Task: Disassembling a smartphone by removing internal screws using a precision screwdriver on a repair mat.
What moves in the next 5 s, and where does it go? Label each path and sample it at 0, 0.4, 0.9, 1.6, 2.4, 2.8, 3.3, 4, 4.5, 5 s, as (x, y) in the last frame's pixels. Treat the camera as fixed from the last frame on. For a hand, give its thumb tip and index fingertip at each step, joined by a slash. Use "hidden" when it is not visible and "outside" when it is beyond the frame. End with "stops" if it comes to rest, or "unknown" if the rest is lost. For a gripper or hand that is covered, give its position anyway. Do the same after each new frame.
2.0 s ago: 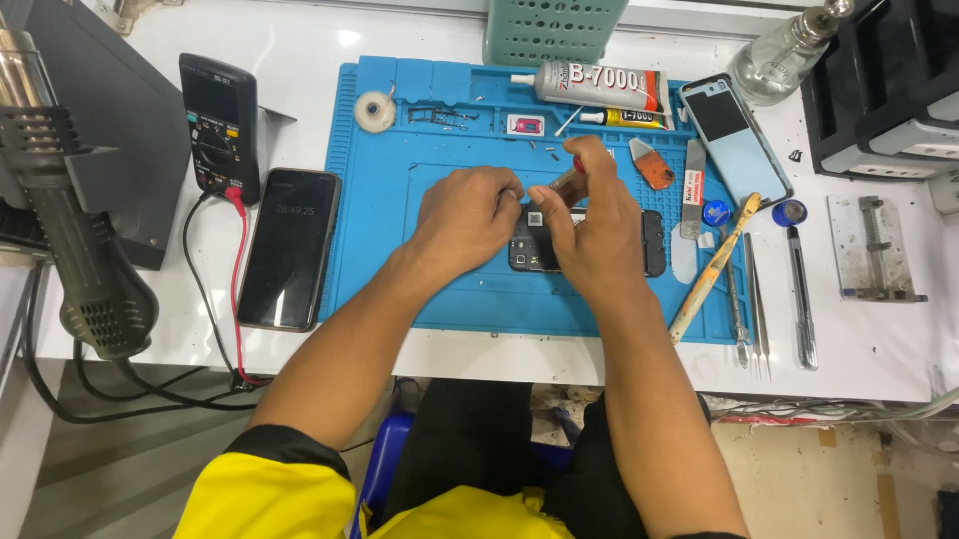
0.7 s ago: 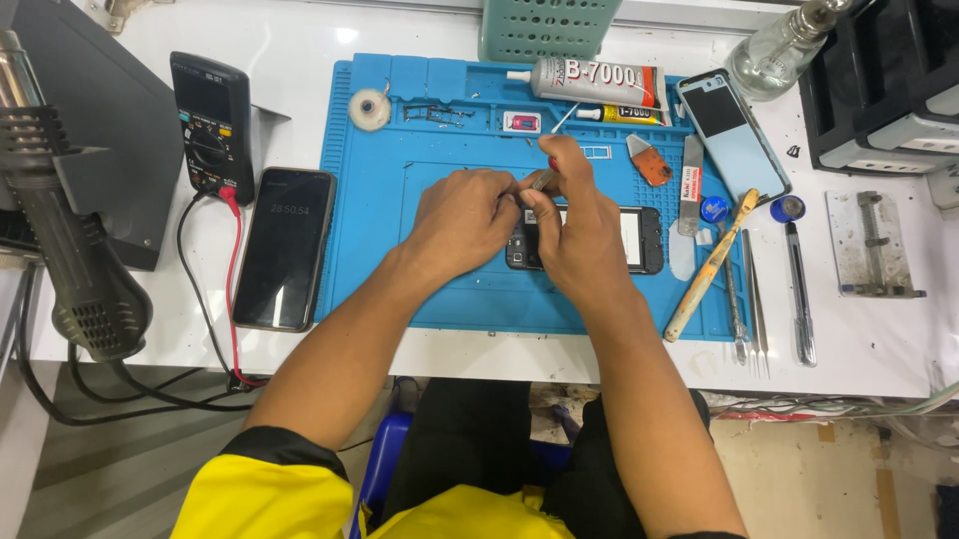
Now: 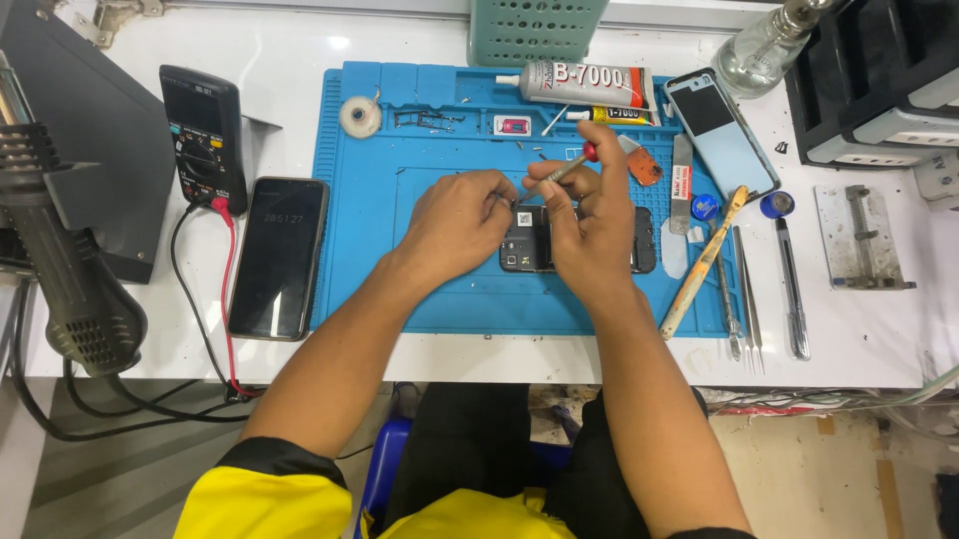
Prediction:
silver precision screwdriver with red cap: (559, 174) (582, 166) (578, 168) (599, 162) (597, 163) (600, 163) (592, 168) (572, 173) (561, 177) (555, 176)
left hand: (499, 202)/(513, 202) (512, 196)/(524, 194) (509, 194)/(519, 197) (504, 180)/(519, 201) (505, 181)/(522, 198) (508, 179)/(528, 188) (496, 167)/(528, 158) (494, 174)/(523, 160) stops
right hand: (547, 182)/(580, 123) (571, 170)/(631, 108) (567, 172)/(627, 112) (596, 166)/(671, 115) (592, 166)/(668, 113) (594, 166)/(672, 115) (585, 170)/(654, 116) (565, 179)/(599, 123) (555, 183)/(580, 128) (551, 185)/(573, 127)

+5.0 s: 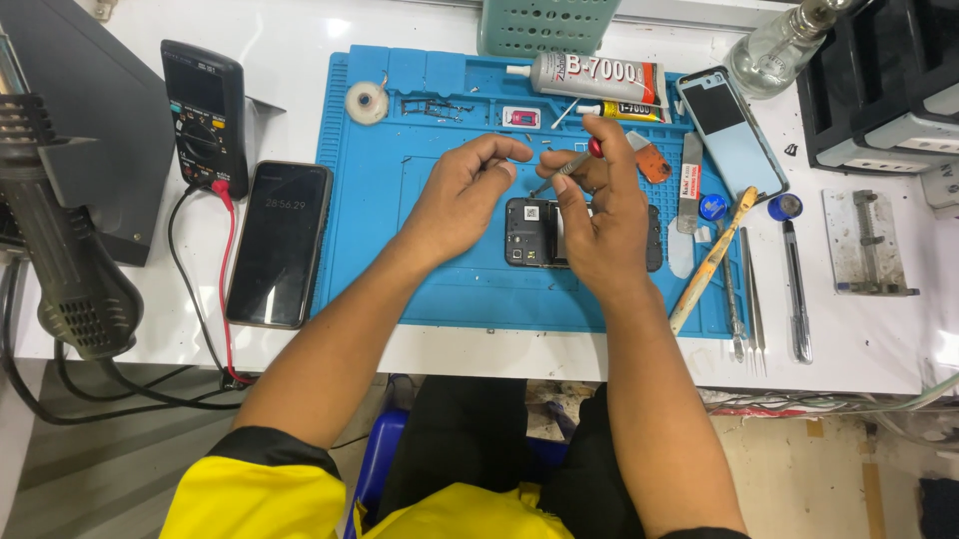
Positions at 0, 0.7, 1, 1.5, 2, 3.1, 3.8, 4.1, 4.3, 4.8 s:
silver precision screwdriver with red cap: (568, 169) (568, 166) (573, 167) (569, 163) (571, 164) (579, 164) (590, 160) stops
left hand: (505, 168)/(534, 153) (505, 174)/(534, 161) (505, 178)/(536, 163) (507, 175)/(535, 162) (505, 173)/(532, 160) (510, 193)/(525, 185) (523, 187)/(528, 185) stops
right hand: (562, 178)/(589, 119) (557, 170)/(585, 119) (562, 167)/(593, 118) (567, 168)/(587, 112) (569, 174)/(590, 117) (574, 170)/(619, 111) (580, 166)/(635, 109) stops

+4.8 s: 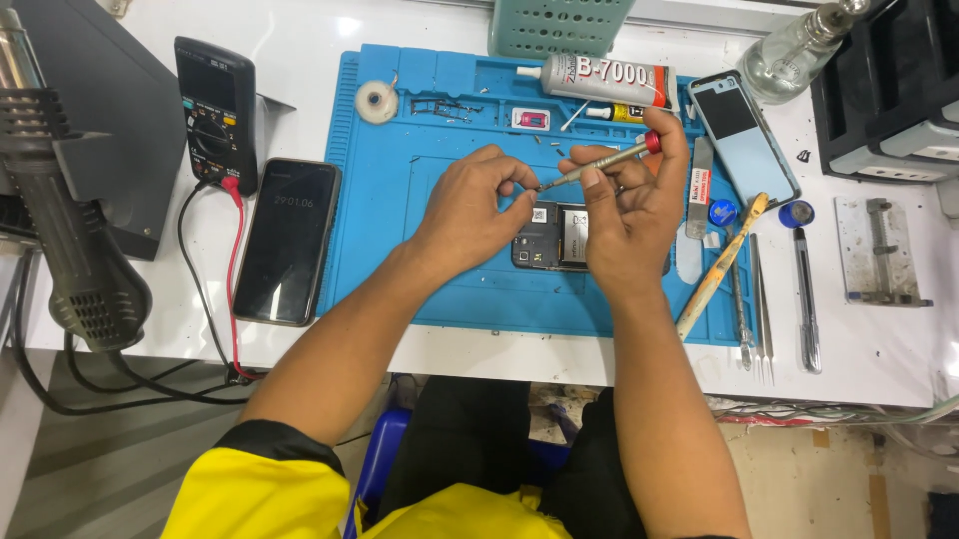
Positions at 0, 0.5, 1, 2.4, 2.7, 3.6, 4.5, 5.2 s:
silver precision screwdriver with red cap: (599, 165) (602, 164) (609, 162) (626, 160) stops
left hand: (528, 195)/(534, 190) (522, 191)/(531, 185) (511, 183)/(522, 190) (527, 170)/(538, 186) (534, 168)/(541, 185) stops
right hand: (589, 168)/(650, 112) (592, 167)/(657, 113) (606, 164)/(675, 112) (621, 164)/(703, 117) stops

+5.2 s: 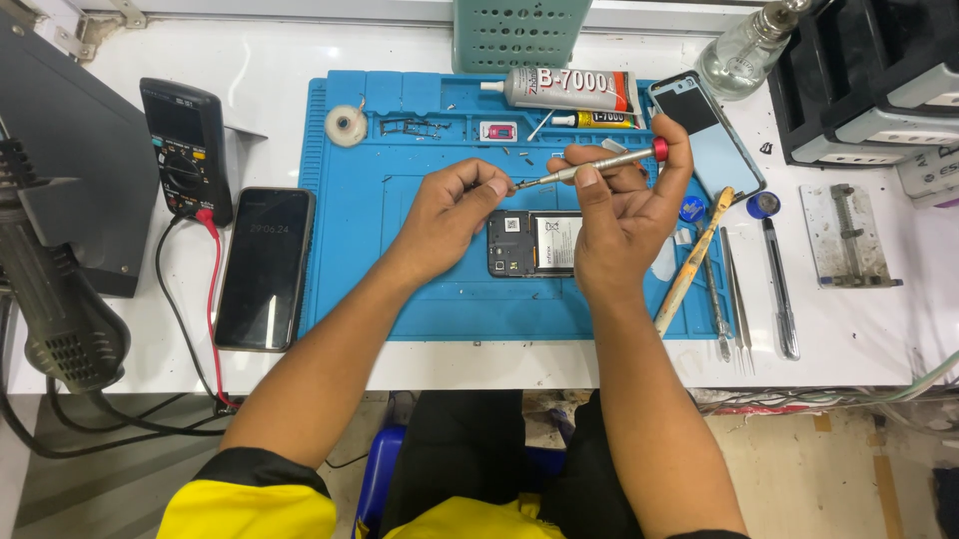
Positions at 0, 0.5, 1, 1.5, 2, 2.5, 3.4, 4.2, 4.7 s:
silver precision screwdriver with red cap: (592, 168) (605, 170) (577, 175) (567, 177) (562, 176) stops
right hand: (584, 169)/(661, 119) (605, 164)/(677, 117) (568, 178)/(607, 118) (556, 180)/(586, 124) (551, 183)/(575, 125) (550, 188)/(563, 128) (541, 186)/(550, 133) (550, 184)/(549, 136) (553, 181)/(567, 130)

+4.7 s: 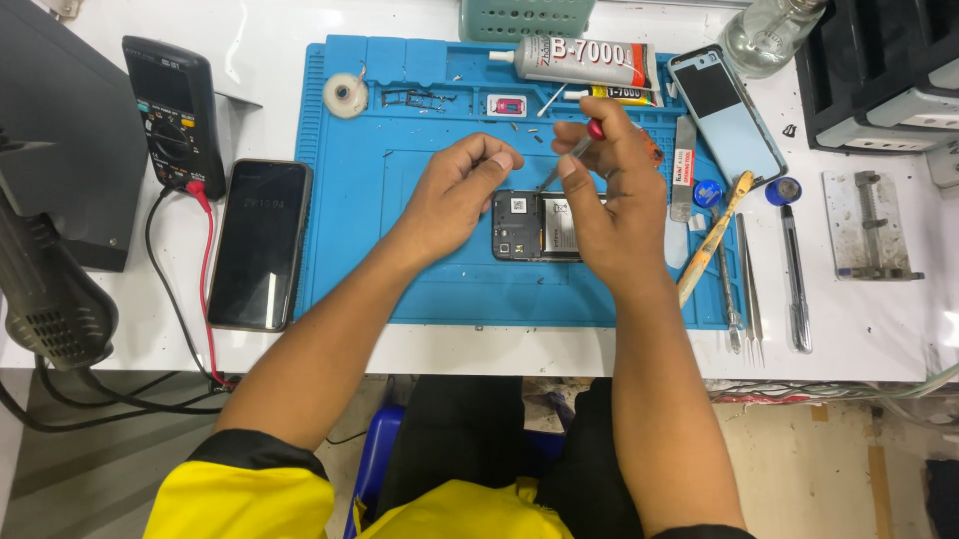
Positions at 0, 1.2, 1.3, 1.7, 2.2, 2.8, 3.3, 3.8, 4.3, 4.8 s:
silver precision screwdriver with red cap: (571, 157) (566, 156) (566, 157) (571, 155) (596, 146) (593, 151) (602, 148) (618, 146) (616, 148) (609, 149)
left hand: (507, 155)/(517, 173) (517, 166)/(526, 178) (513, 168)/(529, 178) (516, 175)/(529, 184) (526, 190)/(530, 184) (523, 191)/(527, 191) (509, 174)/(508, 196) (523, 185)/(530, 185) stops
right hand: (567, 161)/(585, 105) (560, 165)/(573, 107) (563, 168)/(573, 104) (567, 167)/(582, 102) (583, 146)/(643, 85) (580, 150)/(637, 88) (593, 146)/(648, 87) (613, 138)/(674, 89) (608, 139)/(670, 89) (602, 147)/(660, 91)

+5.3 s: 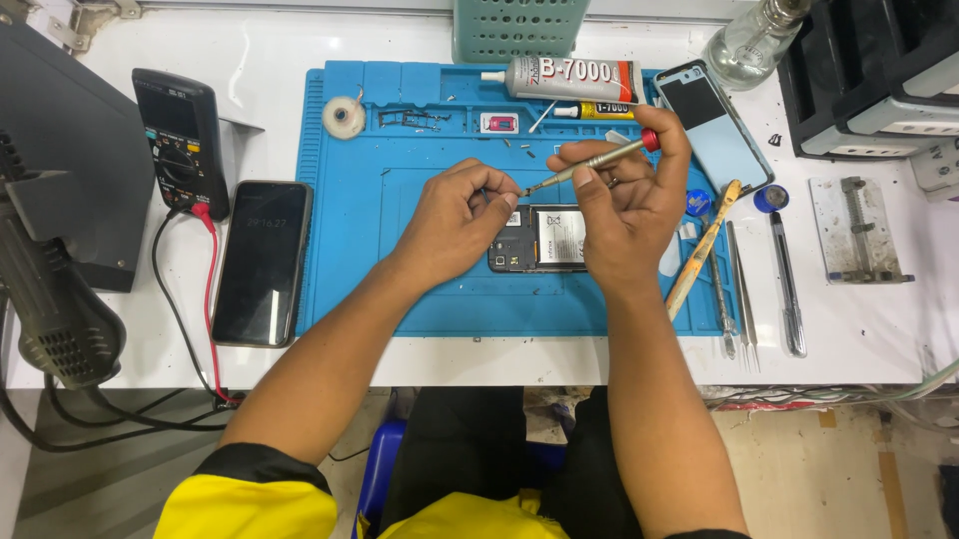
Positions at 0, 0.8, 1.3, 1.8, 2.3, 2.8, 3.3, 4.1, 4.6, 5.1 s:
silver precision screwdriver with red cap: (590, 165) (586, 171) (539, 206) (529, 209) (518, 217) (519, 225) stops
left hand: (511, 195)/(518, 201) (495, 183)/(516, 188) (488, 177)/(509, 178) (485, 180)/(508, 172) (483, 181)/(506, 173) (485, 179)/(510, 171) (484, 182)/(509, 172) (486, 182)/(514, 173) stops
right hand: (580, 166)/(633, 114) (574, 171)/(622, 114) (532, 215)/(539, 144) (525, 226)/(523, 150) (518, 237)/(503, 164) (509, 244)/(499, 186) (498, 246)/(497, 203) (508, 227)/(494, 189) (514, 231)/(503, 191) (508, 240)/(497, 188)

